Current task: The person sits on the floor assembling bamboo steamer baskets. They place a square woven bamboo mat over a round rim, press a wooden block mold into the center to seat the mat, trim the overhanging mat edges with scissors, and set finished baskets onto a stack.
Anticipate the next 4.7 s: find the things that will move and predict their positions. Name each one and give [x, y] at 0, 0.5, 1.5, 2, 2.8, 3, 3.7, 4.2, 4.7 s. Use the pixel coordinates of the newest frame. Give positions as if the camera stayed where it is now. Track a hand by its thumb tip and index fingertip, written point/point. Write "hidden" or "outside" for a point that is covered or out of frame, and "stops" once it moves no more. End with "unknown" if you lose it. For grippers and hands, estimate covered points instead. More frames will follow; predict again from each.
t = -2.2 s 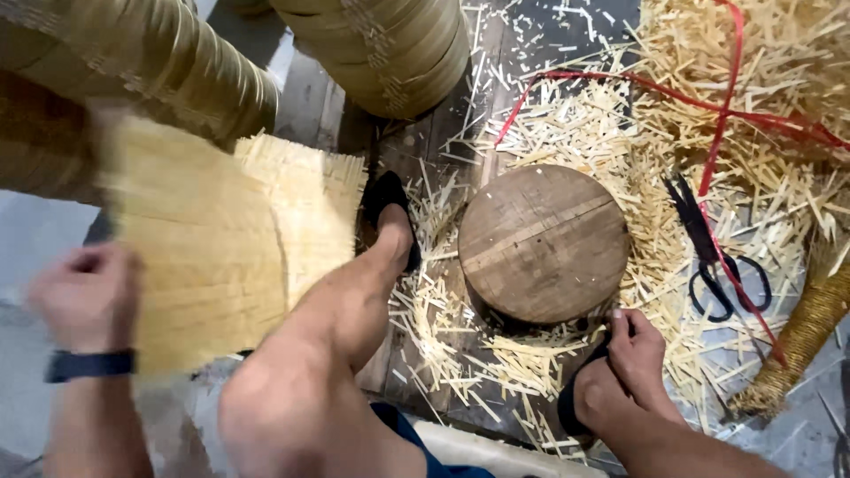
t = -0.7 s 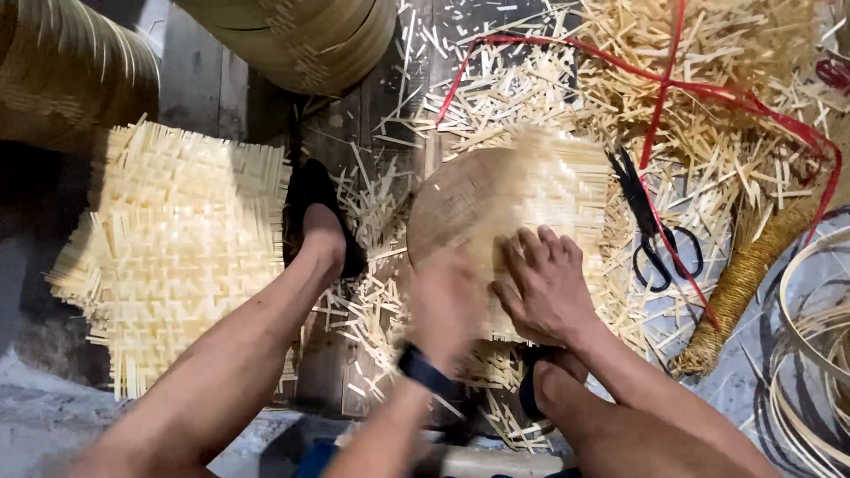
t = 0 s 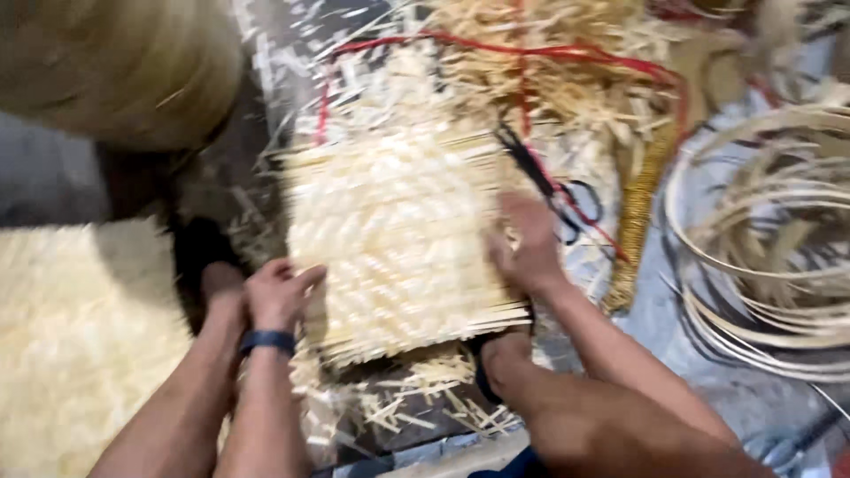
thin bamboo rim hoop: [770, 193] [810, 215] [397, 260] [378, 229] [383, 246] [389, 243] [396, 247] [388, 244] [387, 243]
left hand: [321, 270]/[307, 267] [323, 270]/[302, 267] [270, 219]/[297, 235] [263, 228]/[283, 257] [307, 257]/[295, 247] [313, 255]/[303, 250] [322, 262]/[315, 258] [354, 191]/[339, 169] [378, 159]/[375, 159]
right hand: [496, 242]/[501, 211] [722, 298]/[727, 283] [545, 160]/[522, 165] [550, 166]/[523, 201] [477, 212]/[483, 195] [479, 211]/[485, 198] [486, 215]/[493, 207] [405, 303]/[405, 250] [399, 189]/[403, 174]

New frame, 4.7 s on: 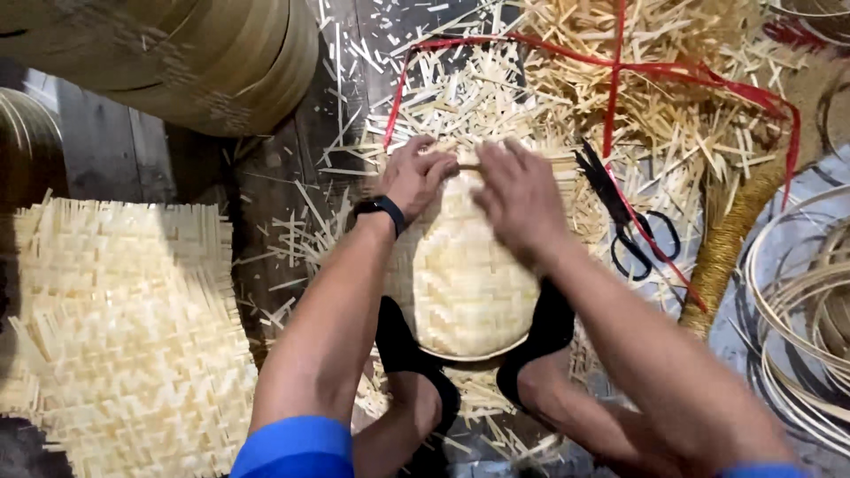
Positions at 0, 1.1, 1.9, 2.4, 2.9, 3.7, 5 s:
round wooden block mold: hidden hidden hidden [463, 258] [466, 259] [445, 257] [450, 267]
woven bamboo mat: [467, 255] [455, 263] [447, 250] [468, 262] [471, 259] [450, 257] [454, 267]
thin bamboo rim hoop: [467, 262] [453, 263] [444, 249] [463, 258] [466, 261] [445, 260] [450, 267]
black scissors: [622, 212] [622, 212] [622, 212] [622, 212] [622, 212] [578, 243] [567, 220]
left hand: [451, 161]/[446, 159] [375, 196]/[375, 219] [340, 231]/[357, 237] [330, 224]/[353, 226] [485, 251]/[426, 214] [499, 268]/[471, 209] [478, 321]/[506, 258]
right hand: [473, 197]/[478, 181] [525, 183]/[527, 196] [543, 208]/[518, 223] [573, 222]/[544, 226] [612, 257]/[626, 244] [574, 268]/[604, 258] [582, 228]/[599, 220]

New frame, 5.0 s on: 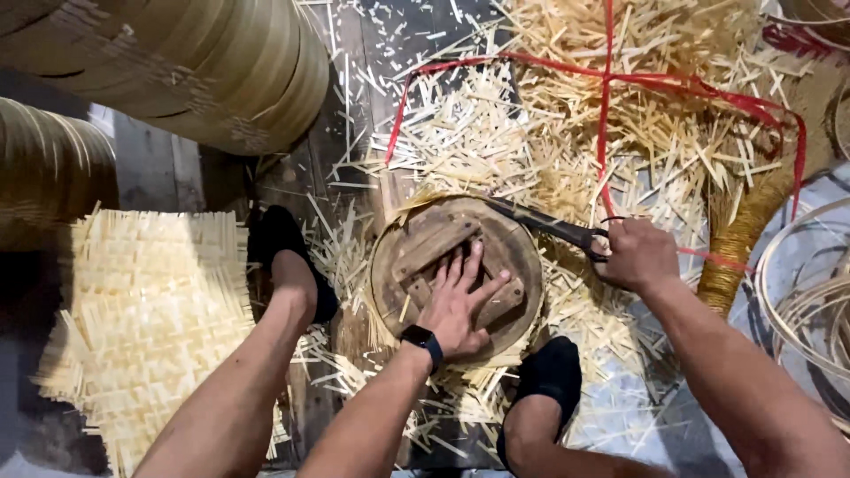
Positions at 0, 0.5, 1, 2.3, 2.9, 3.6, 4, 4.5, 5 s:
black scissors: [571, 234] [562, 231] [558, 232] [573, 225] [564, 239] [540, 227] [533, 222] [544, 223] [542, 226]
left hand: [484, 334]/[510, 271] [513, 298]/[463, 253] [501, 330]/[477, 267] [499, 315]/[470, 243] [480, 348]/[496, 273] [515, 307]/[463, 256] [511, 317]/[475, 258] [493, 337]/[482, 270] [461, 334]/[485, 291]
right hand: [594, 242]/[613, 233] [584, 255]/[610, 236] [572, 245]/[605, 239] [590, 239]/[616, 245] [584, 261]/[606, 247] [569, 253]/[588, 233] [566, 249]/[587, 225] [573, 242]/[593, 222] [566, 247]/[587, 230]

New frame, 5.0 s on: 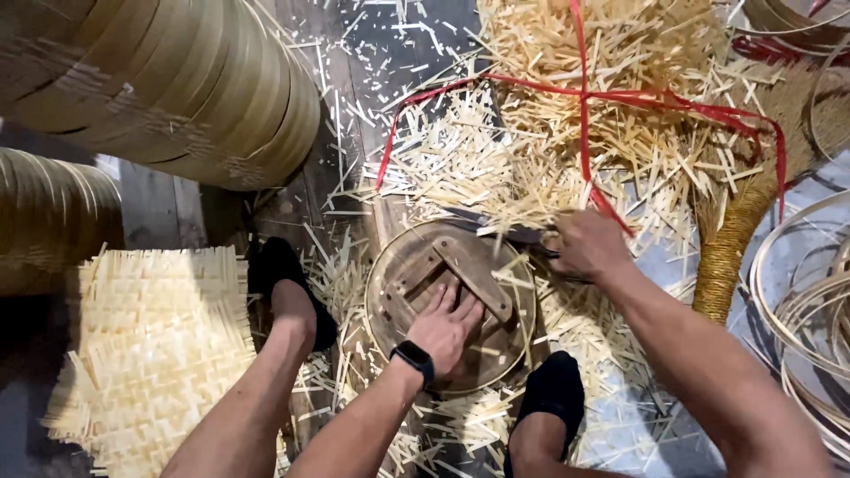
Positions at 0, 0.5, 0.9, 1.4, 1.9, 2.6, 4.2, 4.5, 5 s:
round wooden block mold: [450, 307] [454, 302] [447, 294] [464, 299] [458, 336] [457, 313] [493, 256] [473, 211] [569, 318]
woven bamboo mat: hidden hidden hidden hidden hidden hidden hidden [446, 207] [415, 219]
thin bamboo rim hoop: [450, 307] [454, 302] [447, 294] [464, 299] [453, 338] [457, 313] [493, 256] [451, 210] [415, 219]
black scissors: [525, 235] [526, 232] [579, 234] [616, 215] [585, 250] stops
left hand: [457, 347]/[479, 302] [455, 351]/[484, 308] [484, 334]/[473, 307] [494, 302]/[476, 290] [484, 245]/[469, 245] [402, 254]/[392, 255] [454, 328]/[450, 327] [449, 294]/[420, 283] [353, 234]/[354, 223]
right hand: [555, 255]/[574, 237] [557, 251]/[573, 235] [587, 257]/[616, 248] [618, 259]/[640, 248] [521, 301]/[526, 303] [605, 278]/[582, 284] [561, 257]/[566, 243] [498, 249]/[506, 230] [544, 368]/[580, 317]

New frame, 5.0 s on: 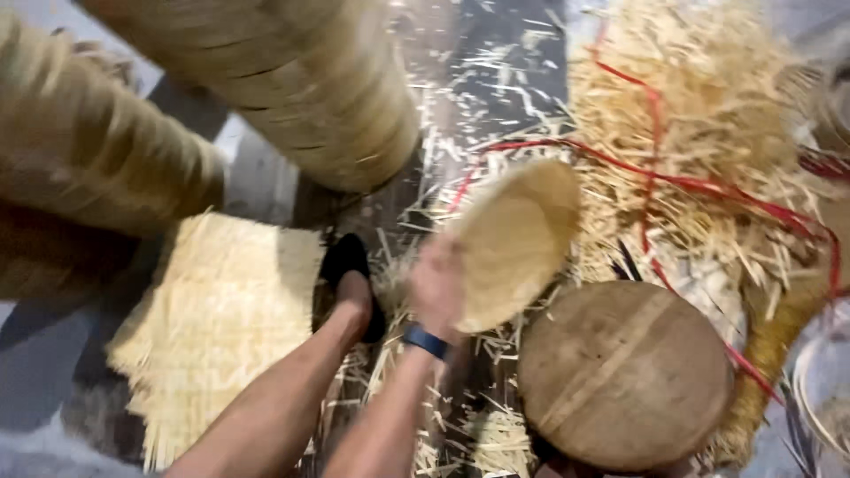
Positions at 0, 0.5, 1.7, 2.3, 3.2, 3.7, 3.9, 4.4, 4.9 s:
round wooden block mold: [624, 374] [551, 343] [542, 328] [541, 329] [554, 312] hidden hidden hidden hidden
woven bamboo mat: [511, 246] [482, 280] hidden outside hidden hidden hidden hidden hidden
thin bamboo rim hoop: [511, 246] [482, 280] hidden outside hidden hidden hidden hidden hidden
woven bamboo mat: [226, 345] [226, 345] [226, 345] [226, 345] [222, 314] [531, 327] [535, 325] [520, 316] [514, 308]
left hand: [458, 244]/[455, 237] [421, 215]/[416, 245] unknown
right hand: [592, 415]/[634, 377] [613, 371]/[578, 361] [618, 391]/[596, 387] [616, 390]/[595, 385] [624, 373]/[604, 379] [648, 338]/[609, 338] [608, 350]/[613, 352] [591, 341]/[601, 344] [509, 353]/[514, 315]

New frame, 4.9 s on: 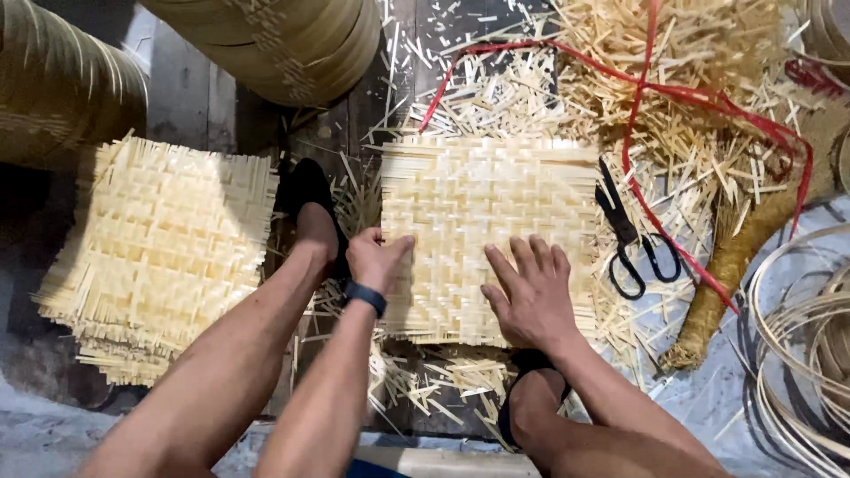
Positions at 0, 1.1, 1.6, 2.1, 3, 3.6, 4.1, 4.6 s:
woven bamboo mat: [487, 242] [480, 249] [471, 251] [495, 254] stops
thin bamboo rim hoop: hidden outside outside [770, 152] [506, 214] [506, 181] [490, 220] [490, 228]
left hand: [409, 240]/[396, 243] [406, 245]/[390, 247] [401, 244]/[386, 237] [573, 281]/[570, 224] [362, 144]/[374, 170] [357, 122]/[387, 144] [396, 210]/[389, 191] [399, 224]/[392, 205]
right hand: [485, 290]/[489, 250] [763, 330]/[806, 318] outside outside/[824, 151] [668, 128]/[632, 177] [674, 155]/[625, 164] [580, 223]/[592, 219] [578, 228]/[587, 221]

